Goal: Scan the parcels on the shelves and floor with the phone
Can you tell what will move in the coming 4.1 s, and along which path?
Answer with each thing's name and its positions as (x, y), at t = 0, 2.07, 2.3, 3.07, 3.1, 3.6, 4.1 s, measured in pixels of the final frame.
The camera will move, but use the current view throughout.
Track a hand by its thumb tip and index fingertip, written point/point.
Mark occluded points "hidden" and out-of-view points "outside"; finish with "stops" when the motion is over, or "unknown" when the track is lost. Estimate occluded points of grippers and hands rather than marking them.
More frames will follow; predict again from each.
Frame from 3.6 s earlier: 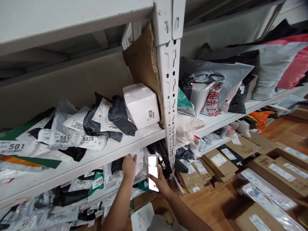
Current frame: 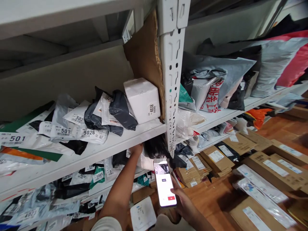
smartphone: (165, 184) (163, 175) (160, 174) (155, 171) (155, 170) stops
left hand: (144, 142)/(142, 139) (149, 146)/(154, 147) (152, 148)/(153, 148) (149, 146)/(152, 146) stops
right hand: (171, 190)/(165, 172) (168, 173)/(163, 169) (166, 169)/(160, 166) (160, 166)/(154, 163) (160, 165)/(154, 163) (160, 163)/(152, 161) (158, 167)/(153, 161)

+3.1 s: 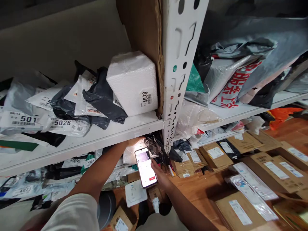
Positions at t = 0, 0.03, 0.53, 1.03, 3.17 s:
smartphone: (145, 167) (145, 166) (144, 166) (145, 165) (154, 170)
right hand: (151, 163)/(146, 158) (151, 163)/(146, 158) (151, 161)/(144, 156) (149, 165)/(145, 157) (158, 186)/(156, 162)

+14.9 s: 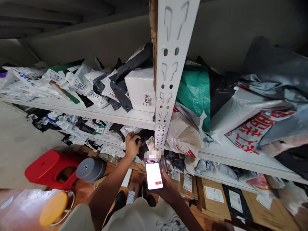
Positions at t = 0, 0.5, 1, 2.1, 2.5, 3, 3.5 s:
smartphone: (154, 171) (152, 167) (151, 163) (152, 166) (152, 168) (152, 169) (140, 181)
left hand: (138, 140)/(139, 138) (134, 137)/(138, 133) (134, 137)/(138, 133) (136, 142)/(138, 137) (135, 149)/(137, 144) (131, 156)/(133, 150) (130, 158)/(132, 154)
right hand: (160, 171)/(151, 171) (157, 164)/(152, 160) (157, 160)/(151, 155) (154, 171)/(154, 156) (152, 176)/(154, 160) (151, 183)/(154, 160) (141, 197)/(140, 173)

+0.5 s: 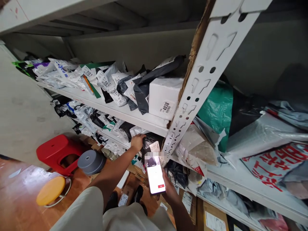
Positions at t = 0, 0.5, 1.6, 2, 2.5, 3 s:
smartphone: (155, 173) (155, 169) (157, 172) (156, 174) (156, 175) (142, 184)
left hand: (141, 139)/(146, 136) (142, 139)/(146, 136) (143, 144)/(146, 140) (141, 151)/(143, 146) (136, 157)/(139, 152) (134, 159)/(137, 156)
right hand: (162, 172)/(156, 166) (163, 167)/(155, 161) (160, 178)/(160, 163) (156, 183)/(158, 166) (154, 189)/(160, 167) (142, 201)/(143, 176)

